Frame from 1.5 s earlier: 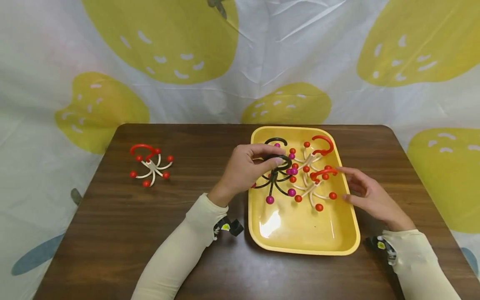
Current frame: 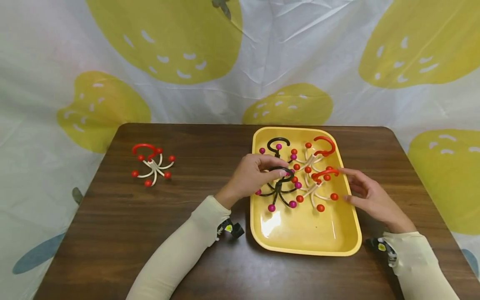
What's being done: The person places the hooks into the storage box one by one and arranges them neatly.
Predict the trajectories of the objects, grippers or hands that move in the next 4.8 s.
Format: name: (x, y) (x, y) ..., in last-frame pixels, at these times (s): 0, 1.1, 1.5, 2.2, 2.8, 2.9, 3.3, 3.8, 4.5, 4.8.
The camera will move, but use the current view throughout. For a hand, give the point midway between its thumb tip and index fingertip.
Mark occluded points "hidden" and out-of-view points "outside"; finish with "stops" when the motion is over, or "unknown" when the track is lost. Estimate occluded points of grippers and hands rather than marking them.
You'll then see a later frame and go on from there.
left hand: (287, 169) (279, 167) (269, 164) (243, 157) (215, 148) (209, 146) (189, 141) (161, 135) (153, 144) (152, 146)

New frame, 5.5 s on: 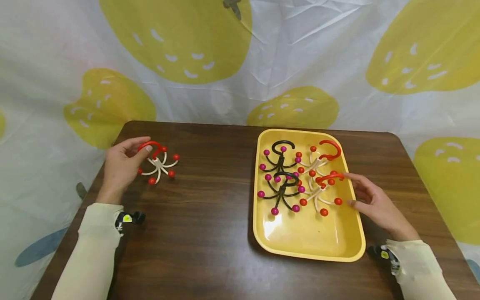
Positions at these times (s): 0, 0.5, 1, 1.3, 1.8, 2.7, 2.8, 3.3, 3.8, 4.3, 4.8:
red and white hook with red ball tips: (157, 162) (157, 163) (161, 165) (165, 166) (176, 168) (200, 178) (201, 179) (217, 186) (235, 195) (258, 204) (284, 211)
left hand: (159, 143) (158, 143) (161, 144) (165, 145) (176, 148) (203, 159) (205, 159) (223, 167) (246, 177) (273, 186) (300, 194)

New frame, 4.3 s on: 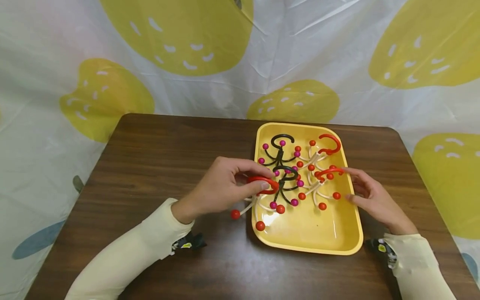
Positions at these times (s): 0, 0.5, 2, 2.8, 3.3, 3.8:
red and white hook with red ball tips: (257, 199) (283, 206) (328, 218) (329, 222) stops
left hand: (273, 181) (299, 189) (347, 200) (347, 209) stops

